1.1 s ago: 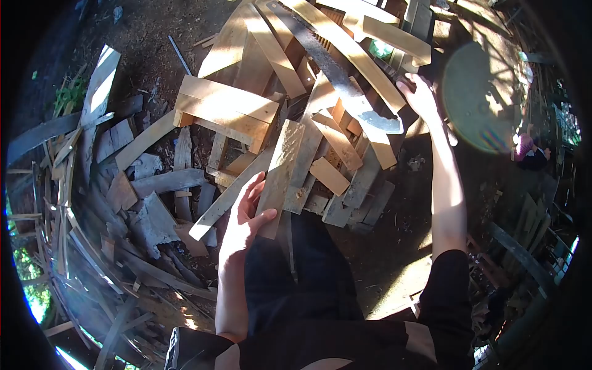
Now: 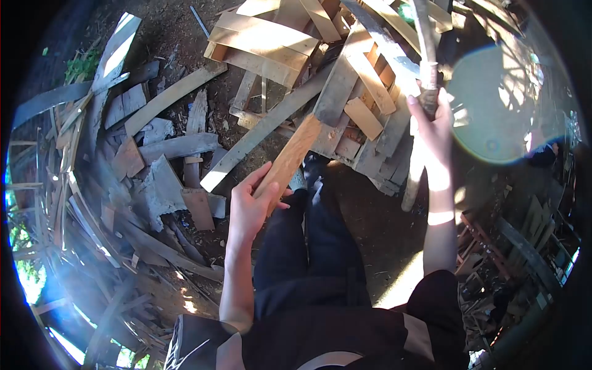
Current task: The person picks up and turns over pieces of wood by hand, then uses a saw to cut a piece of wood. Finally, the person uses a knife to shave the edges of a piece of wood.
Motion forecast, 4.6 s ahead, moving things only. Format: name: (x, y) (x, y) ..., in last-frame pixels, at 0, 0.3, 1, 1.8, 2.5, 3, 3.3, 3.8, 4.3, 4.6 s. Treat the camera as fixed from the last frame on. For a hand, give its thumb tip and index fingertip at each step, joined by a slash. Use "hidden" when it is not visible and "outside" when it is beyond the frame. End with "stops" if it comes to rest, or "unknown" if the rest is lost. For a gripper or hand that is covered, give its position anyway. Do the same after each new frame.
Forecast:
short wooden plank: (289, 162) (295, 150) (323, 105) (390, 120) (430, 159) (442, 167) (445, 167) stops
long machete knife with dark handle: (426, 51) (390, 100) (334, 116) (385, 143) (408, 179) (413, 173) (416, 173) (414, 169) (424, 176) (416, 172)
left hand: (276, 183)/(270, 164) (288, 160)/(279, 148) (310, 100)/(295, 93) (381, 121)/(374, 101) (438, 154)/(436, 145) (448, 164)/(444, 154) (452, 162)/(450, 149) (455, 157)/(451, 145) (454, 160)/(451, 150) (452, 164)/(448, 155)
right hand: (410, 96)/(417, 95) (385, 165)/(383, 163) (351, 171)/(348, 176) (352, 194)/(344, 197) (382, 204)/(371, 207) (392, 201)/(384, 202) (400, 201)/(392, 202) (404, 197)/(396, 199) (412, 202)/(404, 202) (402, 202)/(395, 204)

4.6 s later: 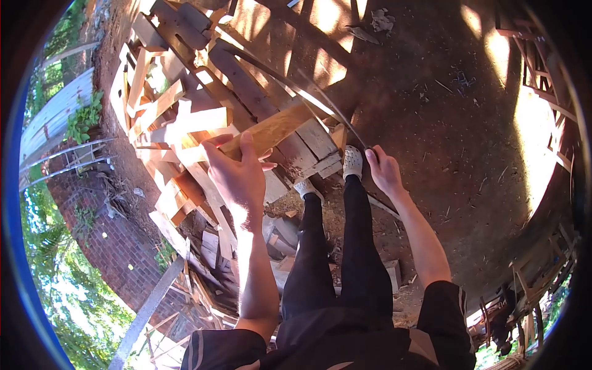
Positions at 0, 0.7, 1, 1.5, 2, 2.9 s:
short wooden plank: (266, 132) (259, 122) stops
long machete knife with dark handle: (337, 113) (319, 100) (320, 103) (313, 110) (318, 107) (307, 106)
left hand: (245, 131)/(232, 138) (241, 119)/(226, 123) (241, 125)/(226, 130) (245, 124)/(233, 128) (249, 116)/(233, 123) (243, 125)/(228, 126)
right hand: (368, 151)/(372, 155) (358, 141)/(364, 149) (357, 144)/(364, 152) (345, 148)/(351, 152) (355, 145)/(365, 150) (340, 144)/(351, 149)

